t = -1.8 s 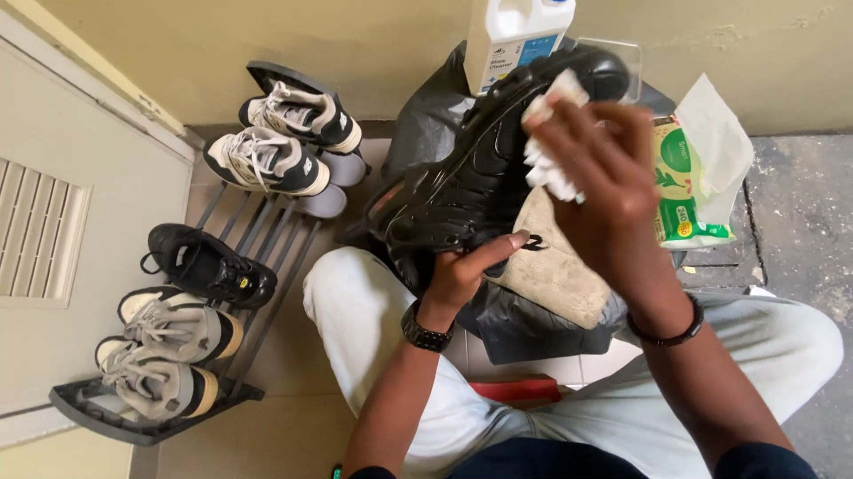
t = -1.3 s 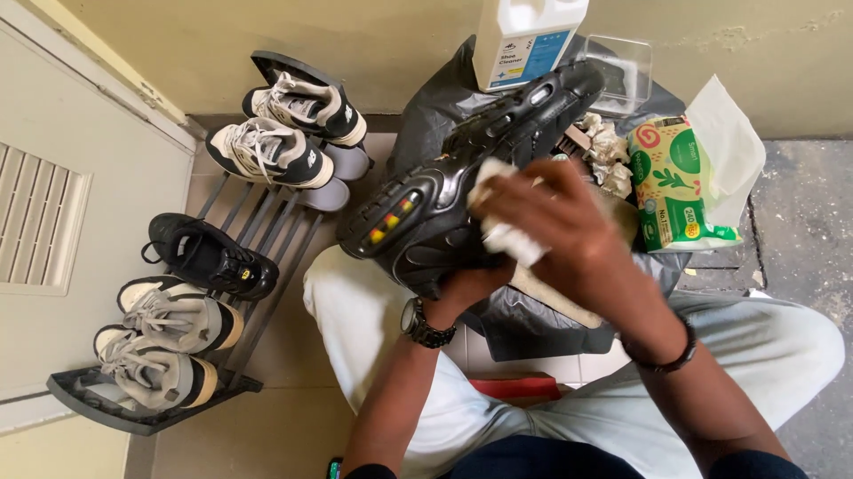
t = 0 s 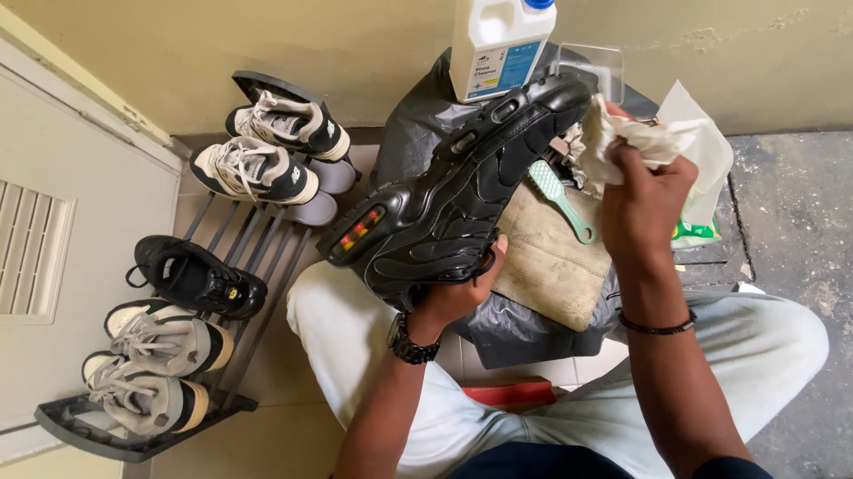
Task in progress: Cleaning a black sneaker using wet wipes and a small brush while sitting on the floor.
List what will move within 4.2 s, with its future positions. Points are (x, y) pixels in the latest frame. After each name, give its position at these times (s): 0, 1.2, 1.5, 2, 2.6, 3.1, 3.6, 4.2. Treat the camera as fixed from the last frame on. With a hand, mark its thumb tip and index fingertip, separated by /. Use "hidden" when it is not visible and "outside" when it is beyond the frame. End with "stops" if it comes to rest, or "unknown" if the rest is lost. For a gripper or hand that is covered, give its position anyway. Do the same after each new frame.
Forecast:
black sneaker: (460, 186) (491, 135) (522, 124) (561, 97) (366, 148) (192, 195) (219, 211) (220, 221)
crumpled white wipe: (633, 140) (535, 219) stops
left hand: (497, 244)/(494, 236) (477, 212)/(463, 177) (521, 204)/(509, 170) (584, 216)/(585, 163) (455, 270)/(427, 246) (193, 247)/(152, 250) (190, 219)/(185, 238) (190, 224)/(199, 244)
right hand: (609, 147)/(606, 122) (555, 271)/(561, 235) (551, 298)/(571, 230) (594, 246)/(615, 211) (468, 325)/(520, 217) (252, 225)/(244, 210) (242, 213)/(256, 217) (229, 215)/(252, 215)

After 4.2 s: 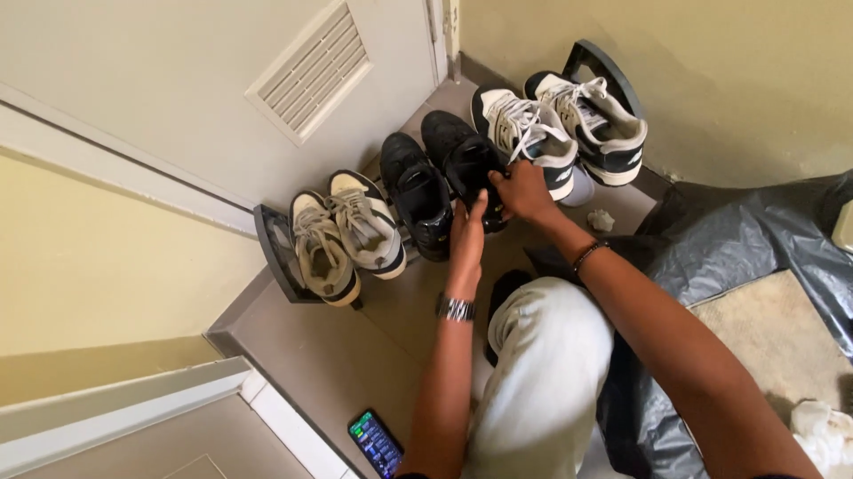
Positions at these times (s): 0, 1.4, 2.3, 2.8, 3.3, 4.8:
black sneaker: (417, 194) (580, 128) (796, 304) (799, 300) (801, 304) (779, 292)
left hand: (487, 176)/(458, 184) (551, 287)/(566, 246) (831, 405)/(840, 389) outside/(851, 375) (814, 358)/(837, 347) (795, 372)/(807, 377)
right hand: (490, 172)/(500, 182) (554, 360)/(550, 353) outside outside outside outside

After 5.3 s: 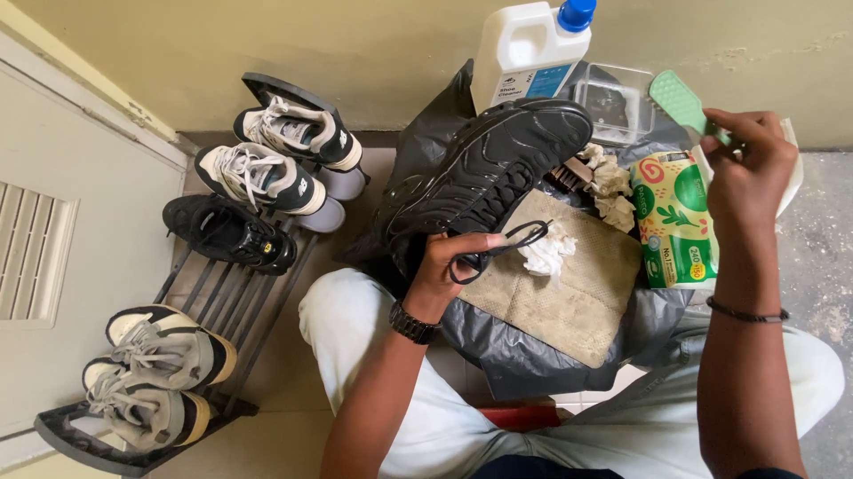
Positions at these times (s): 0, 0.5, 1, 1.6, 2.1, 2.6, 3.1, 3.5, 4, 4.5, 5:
black sneaker: (480, 180) (481, 190) (472, 196) (478, 198) (476, 203) (474, 207) (481, 206) (485, 198) (481, 204) (483, 202) (506, 188)
small green brush: (690, 110) (581, 146) (571, 153) (574, 160) (573, 153) (571, 161) (568, 179) (497, 210) (514, 194) (610, 153) (595, 192)
left hand: (474, 270)/(498, 246) (513, 261)/(520, 250) (513, 269)/(511, 248) (512, 263)/(515, 254) (506, 270)/(504, 260) (508, 269)/(504, 264) (508, 273)/(505, 257) (509, 275)/(507, 259) (507, 264)/(492, 268) (484, 265)/(493, 260) (429, 255)/(471, 242)
right hand: (705, 141)/(706, 109) (595, 155)/(616, 146) (583, 160)/(600, 152) (589, 157)/(606, 153) (593, 155)/(609, 151) (593, 163)/(605, 161) (589, 180)/(598, 178) (520, 210)/(529, 209) (539, 191)/(544, 200) (639, 151)/(643, 163) (638, 168)/(638, 201)

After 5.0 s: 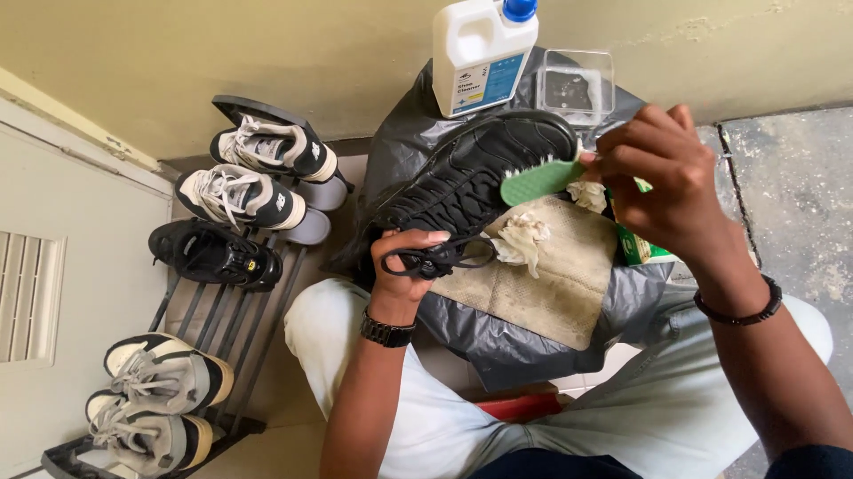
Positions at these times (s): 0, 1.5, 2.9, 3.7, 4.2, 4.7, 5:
black sneaker: (467, 184) (457, 169) (456, 169) (454, 165) (460, 161) (441, 168) (440, 176)
small green brush: (550, 178) (371, 331) (239, 412) (435, 294) (474, 299) (437, 312) (463, 175)
left hand: (396, 258)/(441, 240) (365, 230)/(411, 189) (384, 212)/(413, 189) (376, 222)/(458, 198) (484, 261)/(474, 210) (432, 238)/(429, 222) (415, 224)/(432, 195)
right hand: (588, 151)/(591, 183) (525, 191)/(546, 213) (499, 229)/(480, 256) (522, 170)/(512, 188) (513, 178)/(514, 181) (524, 170)/(498, 200) (524, 92)/(502, 110)

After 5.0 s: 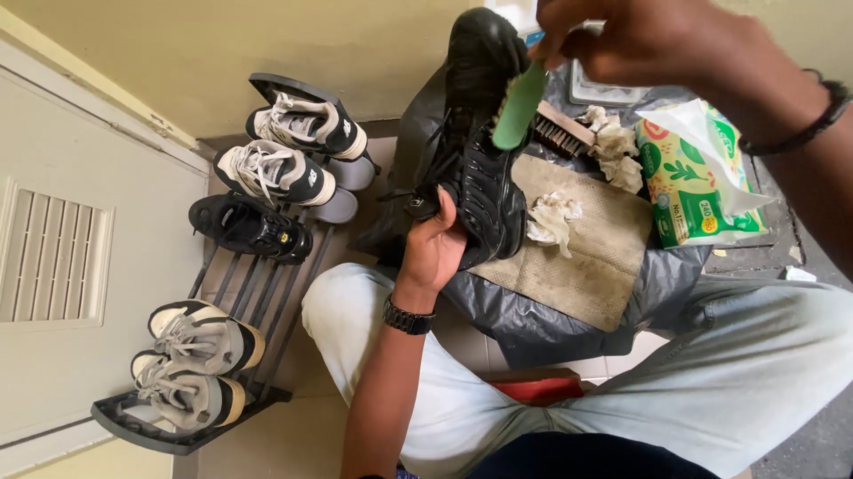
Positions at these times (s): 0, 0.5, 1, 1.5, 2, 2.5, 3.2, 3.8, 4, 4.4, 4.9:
black sneaker: (476, 144) (480, 147) (500, 154) (471, 136) (458, 143) (474, 149) (463, 137) (484, 137) (498, 138) (510, 156) (518, 157)
crumpled white wipe: (553, 220) (553, 220) (553, 220) (553, 220) (563, 208) (593, 136) (470, 223) (487, 199) (505, 199) (547, 102) (543, 152)
small green brush: (521, 102) (520, 111) (583, 159) (622, 189) (584, 218) stops
left hand: (449, 192)/(467, 164) (442, 189)/(471, 165) (442, 188)/(477, 167) (368, 179)/(427, 141) (368, 179)/(421, 145) (387, 179)/(446, 154) (382, 176)/(442, 149) (404, 176)/(459, 153) (410, 178)/(467, 158) (437, 185)/(492, 168) (443, 189)/(497, 167)

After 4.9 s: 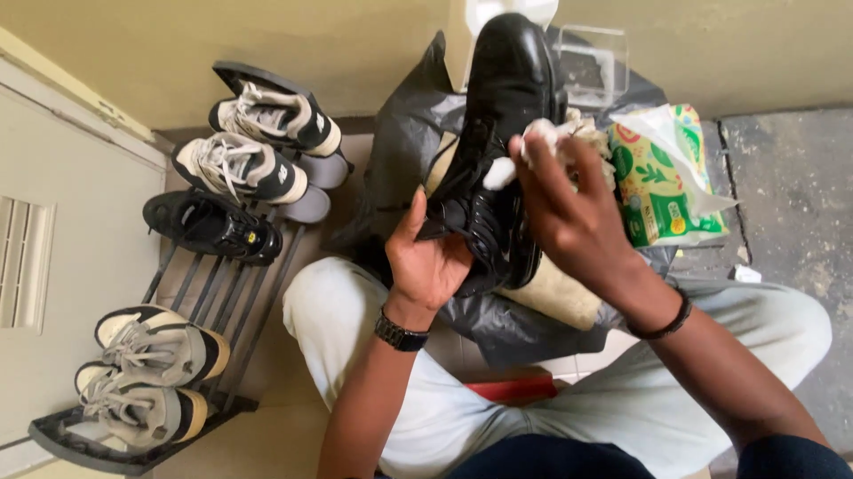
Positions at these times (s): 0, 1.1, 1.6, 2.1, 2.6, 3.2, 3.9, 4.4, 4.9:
black sneaker: (496, 157) (554, 203) (544, 238) (562, 232) (530, 234) (522, 227) (517, 219) (496, 213) (479, 211)
crumpled white wipe: (524, 152) (705, 194) (640, 193) (535, 250) (555, 229) (619, 196) (555, 223) (565, 214) (595, 185)
left hand: (419, 189)/(474, 167) (578, 296)/(541, 306) (564, 277)/(574, 269) (563, 288)/(571, 271) (552, 294)/(551, 278) (551, 288)/(552, 258) (529, 278)/(529, 247) (518, 276)/(514, 236) (510, 271)/(509, 244)
right hand: (535, 174)/(516, 150) (698, 210)/(705, 169) (656, 204)/(657, 175) (557, 251)/(530, 239) (568, 242)/(556, 228) (635, 206)/(609, 193) (587, 227)/(558, 217) (580, 223)/(555, 216) (609, 205)/(578, 196)

